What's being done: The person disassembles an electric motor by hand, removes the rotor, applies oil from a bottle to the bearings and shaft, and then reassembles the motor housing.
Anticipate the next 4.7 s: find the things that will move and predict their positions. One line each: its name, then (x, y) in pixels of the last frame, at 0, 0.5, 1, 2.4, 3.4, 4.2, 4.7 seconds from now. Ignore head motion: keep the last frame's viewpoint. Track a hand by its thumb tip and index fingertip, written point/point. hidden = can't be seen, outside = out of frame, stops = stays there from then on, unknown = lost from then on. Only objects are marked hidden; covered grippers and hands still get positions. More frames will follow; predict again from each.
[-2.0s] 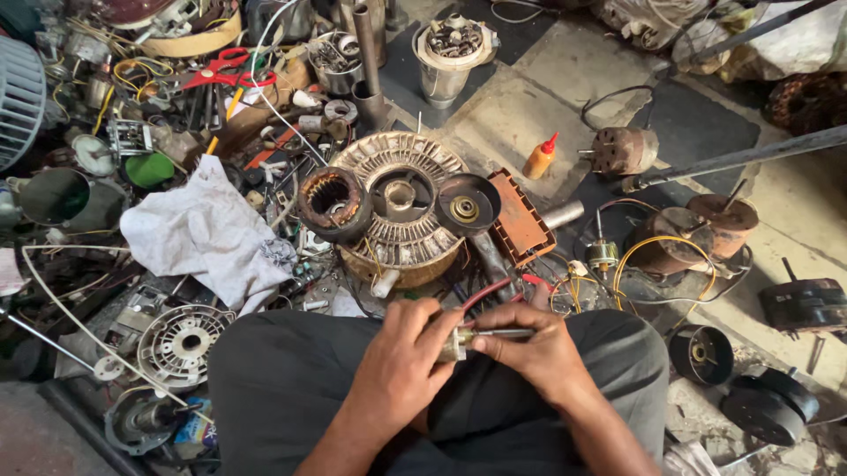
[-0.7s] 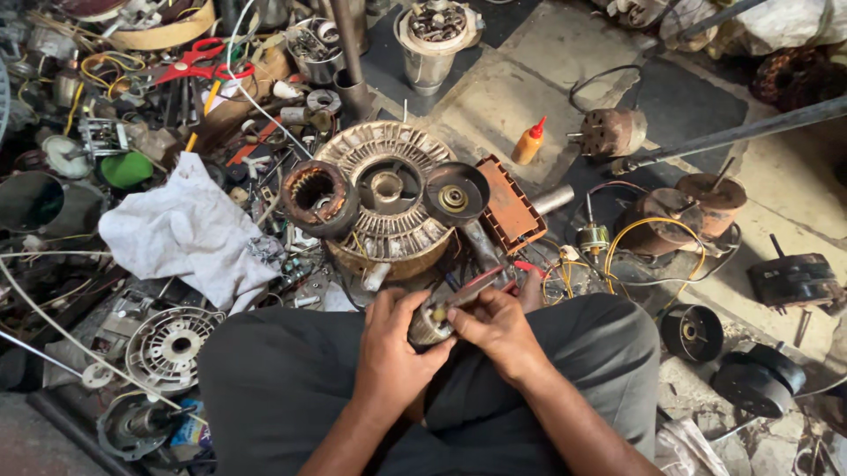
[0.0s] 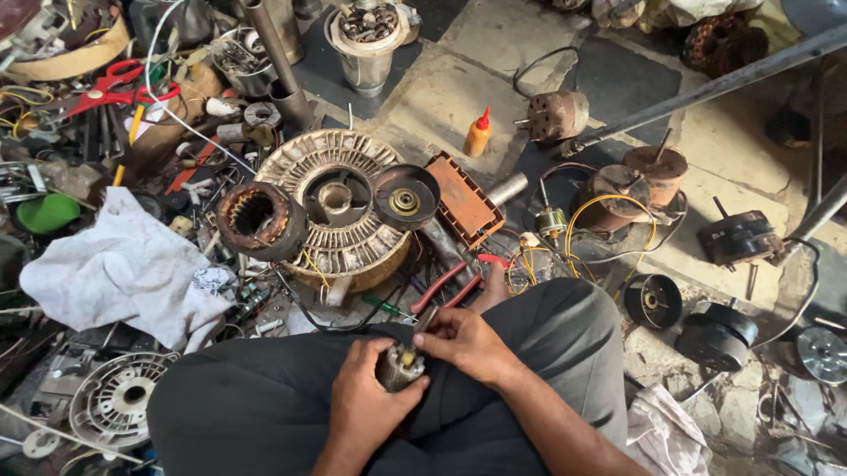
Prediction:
brass-green motor rotor with shaft: (551, 221) (546, 216) (543, 212) (430, 295) (454, 300) (467, 309) (469, 314)
left hand: (424, 378)/(392, 345) (422, 369)/(392, 346) (400, 340)/(391, 344) (391, 286)/(432, 274) (450, 324)/(414, 277) (427, 309)/(430, 291) (435, 321)/(433, 296)
right hand: (417, 340)/(416, 335) (535, 199)/(548, 190) (531, 220)/(550, 223) (469, 308)/(479, 286) (482, 312)/(481, 294) (473, 342)/(477, 274) (471, 347)/(475, 275)

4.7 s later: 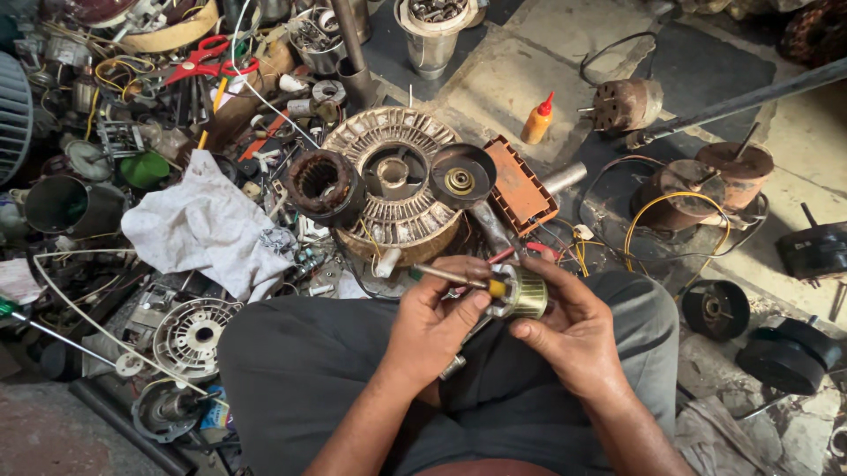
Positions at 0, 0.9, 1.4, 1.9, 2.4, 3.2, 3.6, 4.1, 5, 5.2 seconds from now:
silver motor rotor with shaft: (453, 366) (453, 366) (453, 366) (453, 366) (453, 366) (453, 366) (453, 366) (453, 366) (474, 329) (480, 320)
brass-green motor rotor with shaft: (520, 292) (515, 296) (499, 301) (477, 284) (466, 276) (514, 324) (514, 321) (518, 292) (488, 223) (602, 161)
left hand: (483, 300)/(484, 275) (483, 302)/(479, 286) (468, 286)/(464, 276) (446, 279)/(451, 265) (377, 234)/(388, 236) (419, 268)/(425, 249) (449, 273)/(454, 264) (441, 268)/(449, 253) (487, 230)/(473, 197) (466, 302)/(454, 264)
right hand: (516, 329)/(527, 261) (518, 326)/(528, 264) (491, 318)/(486, 273) (489, 297)/(485, 253) (470, 282)/(477, 243) (536, 282)/(482, 281) (536, 309)/(490, 292) (492, 320)/(502, 254) (476, 246)/(499, 193) (575, 176)/(612, 145)

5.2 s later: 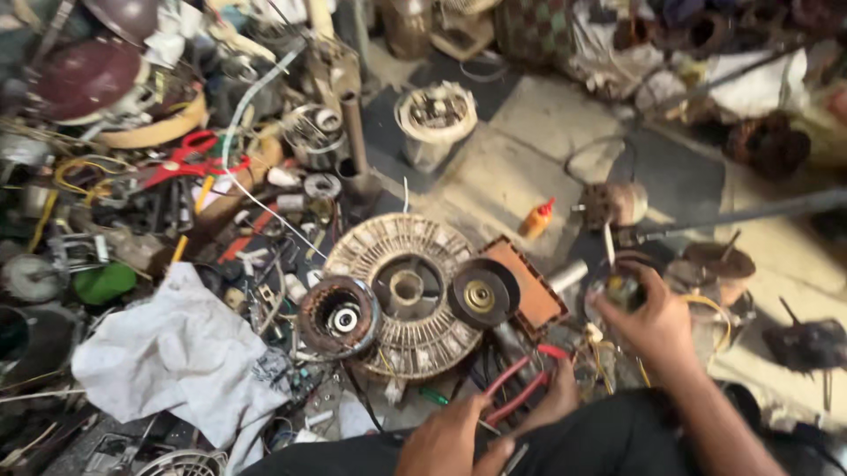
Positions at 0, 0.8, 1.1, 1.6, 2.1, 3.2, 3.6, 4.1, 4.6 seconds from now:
silver motor rotor with shaft: (511, 463) outside (438, 436) hidden hidden outside outside outside outside
brass-green motor rotor with shaft: (618, 288) (617, 330) hidden hidden hidden hidden hidden (613, 330) (613, 330)
left hand: (498, 446)/(479, 399) outside (451, 455)/(444, 412) (425, 339)/(414, 334) (423, 349)/(411, 342) outside outside outside outside
right hand: (595, 303)/(625, 271) (608, 329)/(618, 318) (604, 247)/(607, 240) (456, 124)/(452, 114) (449, 114)/(454, 112) (664, 369)/(649, 328) (681, 425)/(655, 383) (631, 444)/(611, 406) outside/(548, 425)

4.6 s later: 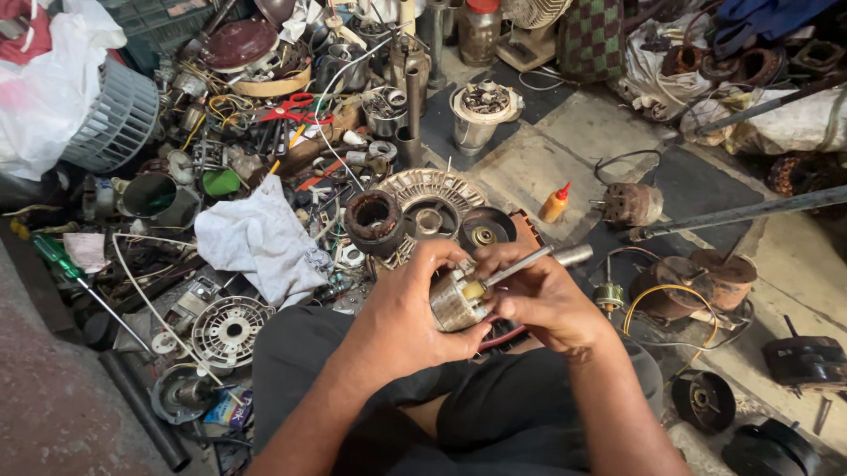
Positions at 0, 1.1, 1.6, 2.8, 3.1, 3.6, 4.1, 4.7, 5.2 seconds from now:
silver motor rotor with shaft: (459, 299) (477, 341) (518, 304) (426, 197) (383, 179) (376, 190) (366, 192) (359, 194) (361, 197)
left hand: (489, 332)/(459, 255) (466, 364)/(469, 308) (360, 252)/(335, 206) (338, 206)/(348, 206) (342, 205)/(352, 203) stops
right hand: (505, 308)/(490, 260) (481, 353)/(476, 334) (521, 315)/(521, 293) (420, 218)/(440, 180) (383, 204)/(388, 162) (375, 215)/(369, 171) (369, 216)/(364, 189) (364, 197)/(364, 191) (363, 196)/(370, 186)

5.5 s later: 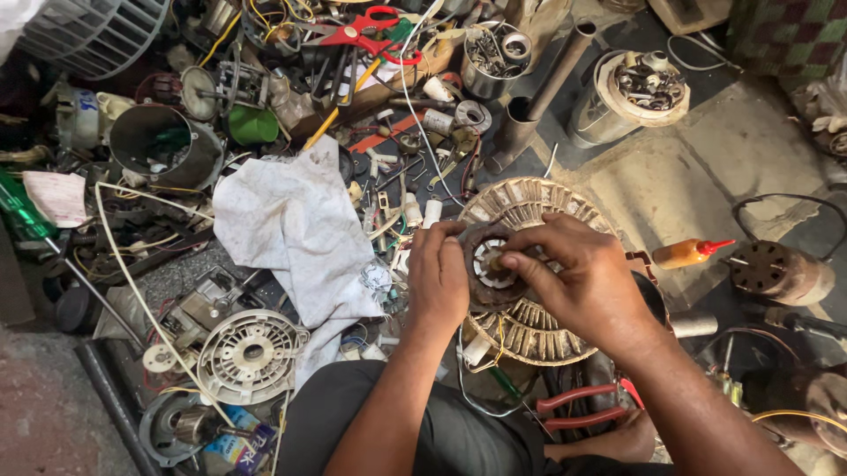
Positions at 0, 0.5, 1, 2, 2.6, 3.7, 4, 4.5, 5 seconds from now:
left hand: (446, 240)/(458, 227) (449, 243)/(461, 231) (449, 242)/(461, 230) (452, 240)/(465, 233) (452, 239)/(463, 231) (466, 250)/(463, 245) (448, 241)/(458, 232) stops
right hand: (507, 263)/(511, 248) (525, 252)/(526, 241) (510, 260)/(514, 247) (558, 271)/(546, 253) (518, 252)/(552, 256) (487, 282)/(504, 246) (503, 292)/(503, 244) (494, 279)/(510, 236) (506, 253)/(538, 255)

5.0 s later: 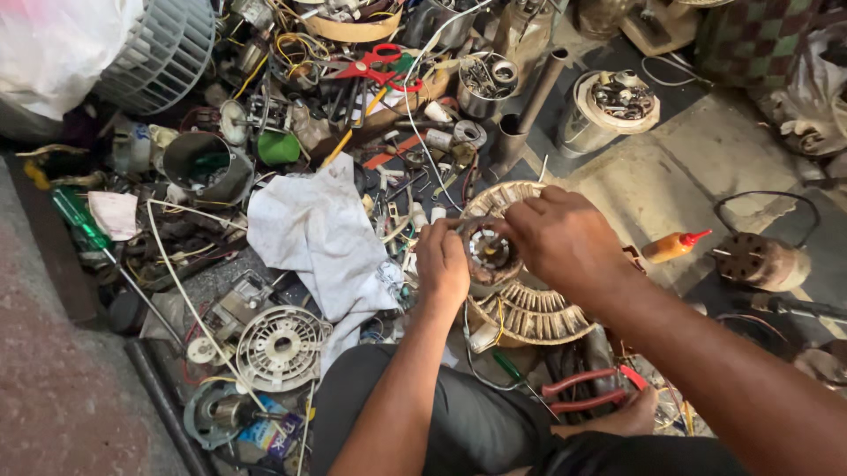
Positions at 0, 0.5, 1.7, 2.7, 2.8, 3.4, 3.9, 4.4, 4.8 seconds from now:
left hand: (448, 234)/(458, 228) (445, 234)/(456, 225) (443, 238)/(454, 230) (442, 234)/(452, 226) (442, 234)/(454, 224) (441, 233)/(453, 224) (455, 232)/(460, 214) (516, 280)/(470, 215) (512, 284)/(468, 219)
right hand: (497, 230)/(523, 229) (498, 240)/(537, 238) (498, 253)/(513, 235) (492, 239)/(503, 231) (483, 237)/(504, 232) (495, 233)/(496, 225) stops

